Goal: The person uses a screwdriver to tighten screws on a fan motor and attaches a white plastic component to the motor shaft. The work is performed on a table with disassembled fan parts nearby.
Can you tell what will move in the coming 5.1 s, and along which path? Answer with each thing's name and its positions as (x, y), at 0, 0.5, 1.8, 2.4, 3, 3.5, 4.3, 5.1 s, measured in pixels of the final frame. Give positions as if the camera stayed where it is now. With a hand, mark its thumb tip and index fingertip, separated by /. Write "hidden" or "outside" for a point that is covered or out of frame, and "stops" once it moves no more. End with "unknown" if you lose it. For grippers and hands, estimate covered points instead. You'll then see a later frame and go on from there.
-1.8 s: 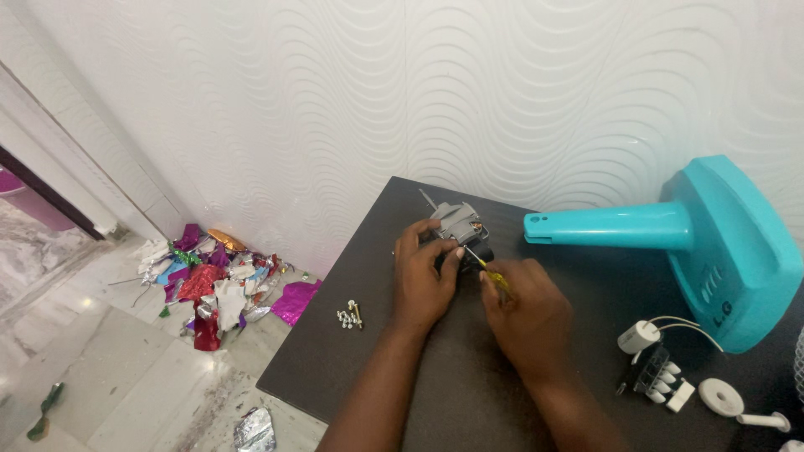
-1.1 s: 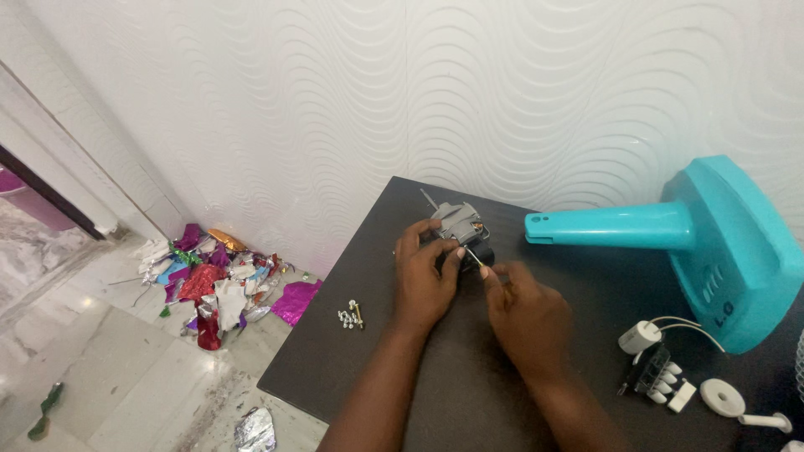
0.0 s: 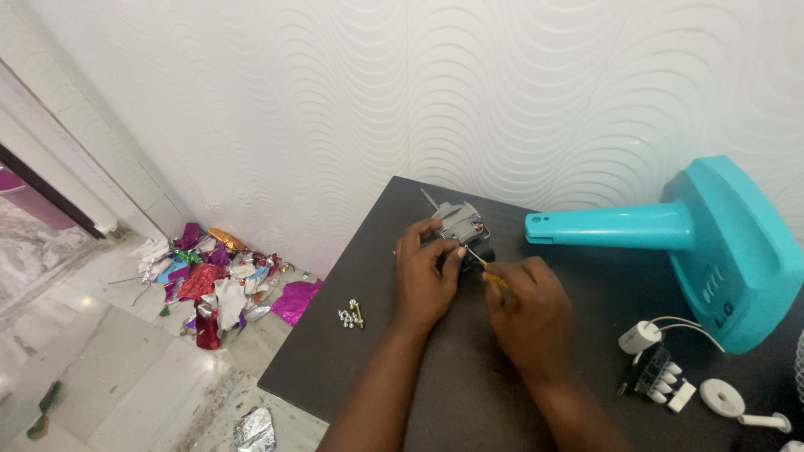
yellow-handled screwdriver: (490, 272) (491, 273) (493, 273) (492, 274) (494, 274) (497, 274) (507, 263) (512, 269)
left hand: (463, 252)/(457, 246) (460, 253)/(455, 246) (460, 254)/(456, 244) (461, 255)/(457, 246) (463, 257)/(460, 247) (465, 251)/(416, 215) (474, 251)/(426, 230) (474, 254)/(431, 231)
right hand: (489, 282)/(494, 269) (485, 282)/(491, 269) (489, 280)/(496, 266) (485, 278)/(493, 265) (492, 278)/(499, 268) (492, 279)/(503, 268) (504, 270)/(512, 259) (506, 270)/(511, 268)

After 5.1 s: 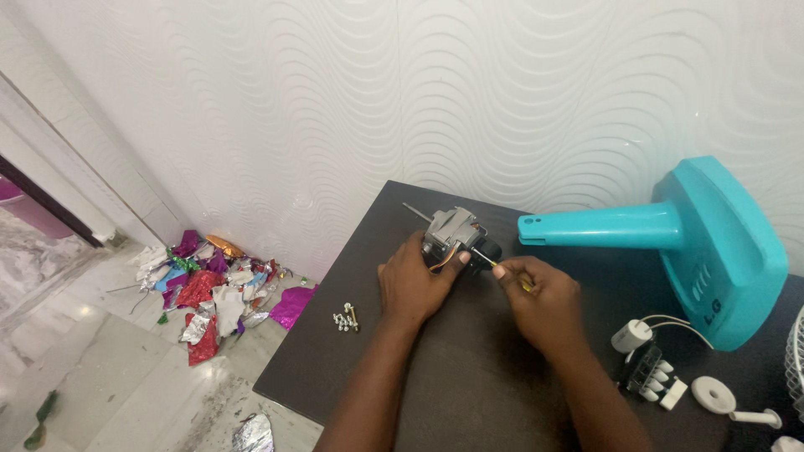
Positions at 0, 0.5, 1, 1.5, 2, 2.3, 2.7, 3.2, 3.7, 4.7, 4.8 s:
yellow-handled screwdriver: (505, 270) (505, 269) (502, 266) (508, 262) (511, 263) (511, 260) (500, 264) (484, 272) (482, 276) (515, 270) (514, 271)
left hand: (467, 256)/(424, 233) (465, 253)/(426, 233) (470, 256)/(430, 237) (457, 247)/(435, 241) (455, 255)/(431, 230) (452, 256)/(431, 219) (451, 249)/(432, 213) (454, 246)/(425, 231) (456, 245)/(394, 218) (472, 260)/(416, 217) (474, 260)/(415, 219)
right hand: (499, 271)/(504, 269) (493, 274)/(512, 282) (487, 271)/(502, 258) (494, 261)/(493, 269) (494, 264)/(498, 262) (494, 266)/(501, 258) (488, 272)/(494, 261) (480, 280)/(488, 267) (479, 284)/(483, 273) (511, 283)/(520, 256) (509, 282)/(519, 257)

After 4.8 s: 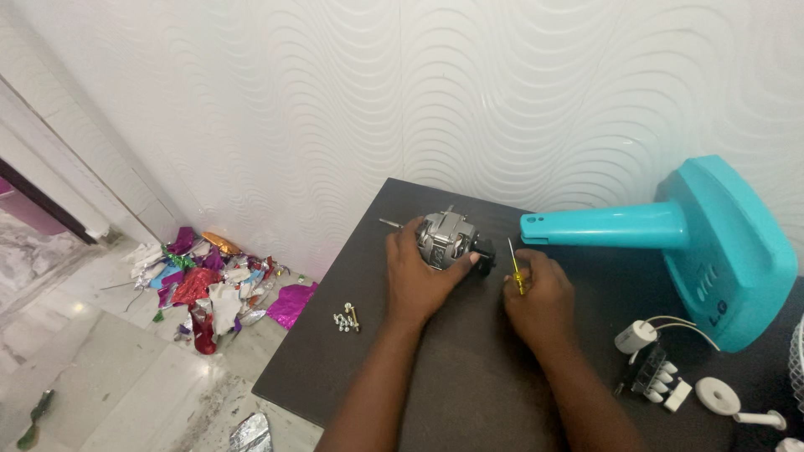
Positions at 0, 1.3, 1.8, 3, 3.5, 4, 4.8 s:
left hand: (477, 258)/(416, 216) (390, 234)/(374, 227) (392, 225)/(384, 243) (383, 231)/(378, 235) (449, 231)/(427, 231) (460, 240)/(431, 231) (538, 332)/(552, 299)
right hand: (511, 280)/(521, 255) (500, 273)/(504, 242) (501, 275)/(508, 244) (503, 281)/(514, 247) (497, 288)/(513, 247) (505, 322)/(529, 267) (553, 308)/(549, 282)

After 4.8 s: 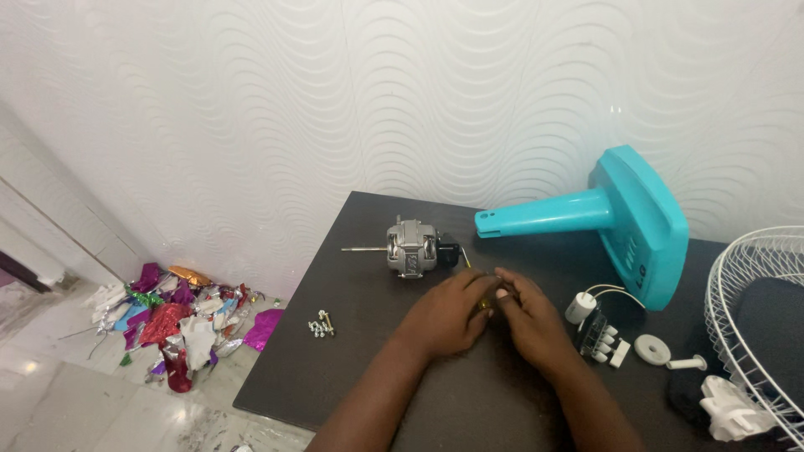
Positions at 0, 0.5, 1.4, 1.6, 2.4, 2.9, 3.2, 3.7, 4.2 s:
left hand: (488, 313)/(496, 282) (509, 295)/(507, 276) (520, 317)/(518, 297) (521, 319)/(521, 301) (530, 318)/(534, 290) (544, 311)/(538, 288) (541, 310)/(536, 290) stops
right hand: (502, 291)/(498, 269) (514, 288)/(516, 261) (511, 310)/(533, 266) (513, 315)/(534, 276) (536, 302)/(543, 288) (637, 318)/(646, 310) (658, 344)/(669, 334) (646, 346)/(655, 332) (644, 351)/(645, 341)

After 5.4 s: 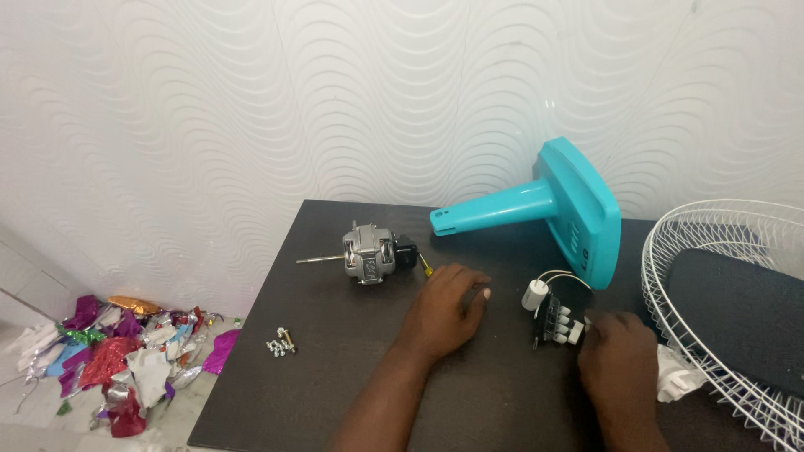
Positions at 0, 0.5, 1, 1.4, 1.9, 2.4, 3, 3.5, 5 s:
white plastic gear disc: (589, 323) (587, 304) (533, 310) (503, 313) (475, 311) (442, 273) (425, 246) stops
left hand: (486, 295)/(485, 280) (460, 271)/(460, 257) (411, 264)/(413, 247) (462, 306)/(458, 283) (466, 322)/(464, 300) (437, 283)/(429, 269) (416, 261)/(414, 249) (414, 259)/(411, 249) (397, 255)/(357, 228)
right hand: (592, 325)/(591, 316) (585, 309)/(598, 300) (536, 316)/(544, 300) (510, 325)/(513, 307) (486, 318)/(482, 299) (437, 283)/(440, 256) (423, 249)/(431, 235) (431, 255)/(433, 238) (423, 254)/(434, 235)

